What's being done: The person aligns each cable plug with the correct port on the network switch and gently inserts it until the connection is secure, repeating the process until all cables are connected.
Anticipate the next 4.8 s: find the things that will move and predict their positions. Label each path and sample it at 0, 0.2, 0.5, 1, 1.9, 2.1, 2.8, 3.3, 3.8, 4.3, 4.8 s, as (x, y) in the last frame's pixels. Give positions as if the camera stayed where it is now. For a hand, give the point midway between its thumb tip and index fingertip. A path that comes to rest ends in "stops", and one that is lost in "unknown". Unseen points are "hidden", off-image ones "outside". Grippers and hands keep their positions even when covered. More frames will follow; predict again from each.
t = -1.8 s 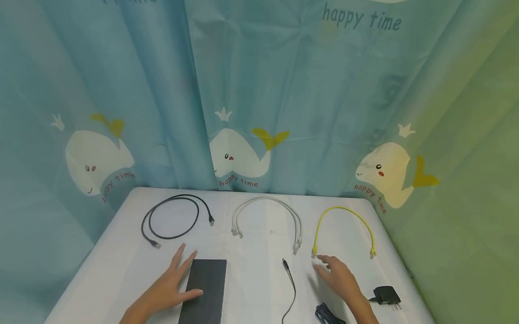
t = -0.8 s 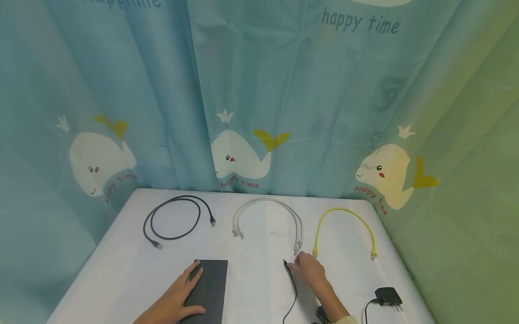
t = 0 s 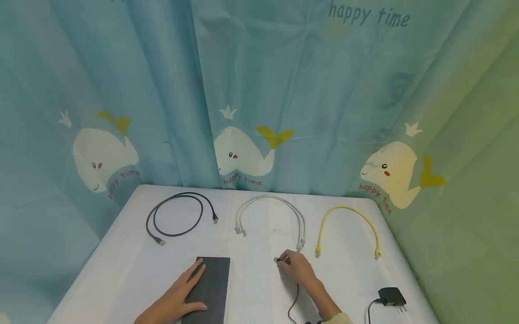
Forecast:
black power adapter cable: (298, 293) (293, 294) (288, 295) (281, 296) (274, 297) (272, 297) (267, 296) stops
right hand: (279, 263) (272, 265) (263, 267) (253, 268) (241, 271) (239, 271) (234, 268) (234, 267) (234, 267) (234, 270) (231, 271)

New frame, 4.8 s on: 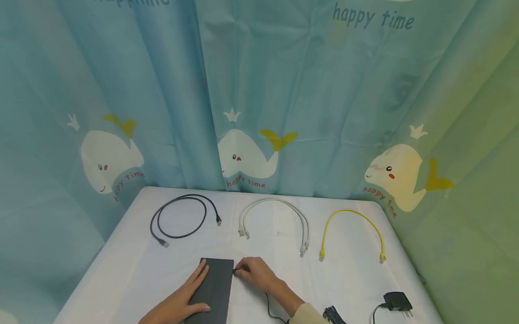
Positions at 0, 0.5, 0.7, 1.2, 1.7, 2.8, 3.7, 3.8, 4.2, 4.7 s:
black power adapter cable: (268, 299) (269, 299) (269, 299) (268, 297) (269, 297) (268, 295) (268, 294) (268, 295) (268, 295) (266, 287)
right hand: (234, 273) (237, 270) (237, 269) (238, 268) (237, 268) (236, 269) (234, 268) (235, 268) (235, 268) (249, 266)

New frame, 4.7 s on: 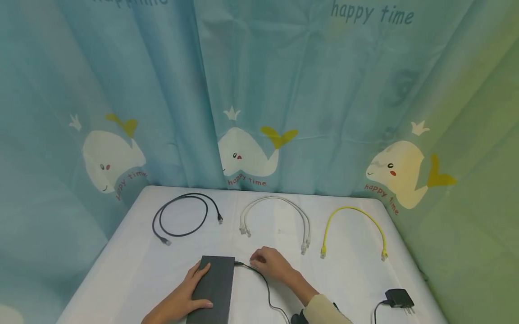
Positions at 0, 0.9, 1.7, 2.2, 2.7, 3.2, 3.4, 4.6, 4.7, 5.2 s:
yellow ethernet cable: (354, 208) (354, 208) (354, 208) (354, 208) (352, 207) (355, 210) (358, 212) (359, 218) stops
right hand: (250, 264) (274, 259) (307, 244) (323, 249) (323, 253) (322, 255) (322, 253) (324, 240) (327, 239) (319, 245)

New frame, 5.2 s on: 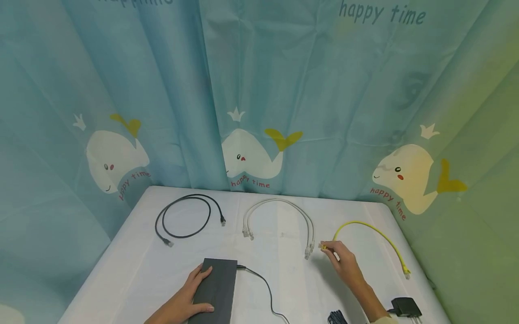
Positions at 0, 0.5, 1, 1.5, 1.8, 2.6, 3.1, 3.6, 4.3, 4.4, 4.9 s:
yellow ethernet cable: (366, 224) (363, 225) (359, 230) (354, 232) (352, 234) (345, 239) (339, 243) (335, 245) (329, 249) (328, 250) (325, 251)
right hand: (323, 250) (312, 256) (300, 264) (294, 269) (289, 272) (276, 278) (267, 284) (262, 288) (254, 296) (253, 297) (247, 302)

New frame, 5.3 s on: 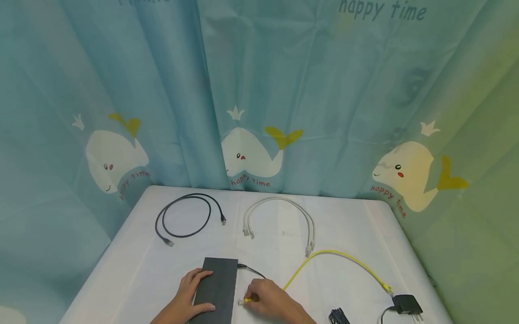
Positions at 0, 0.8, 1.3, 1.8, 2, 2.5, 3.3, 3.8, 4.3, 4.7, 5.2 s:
left hand: (214, 289) (207, 297) stops

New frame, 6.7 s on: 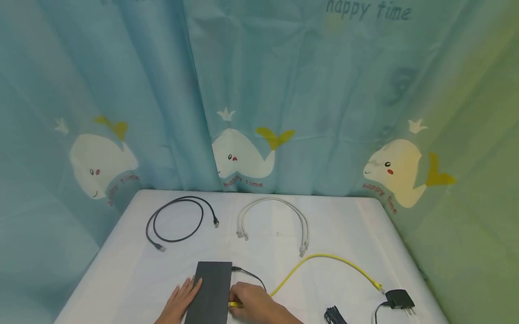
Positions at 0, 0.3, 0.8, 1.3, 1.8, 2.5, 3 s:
yellow ethernet cable: (315, 256) (315, 258) (325, 259) stops
right hand: (230, 309) (231, 306) (250, 284) (271, 268) (287, 259) (302, 255) (303, 255)

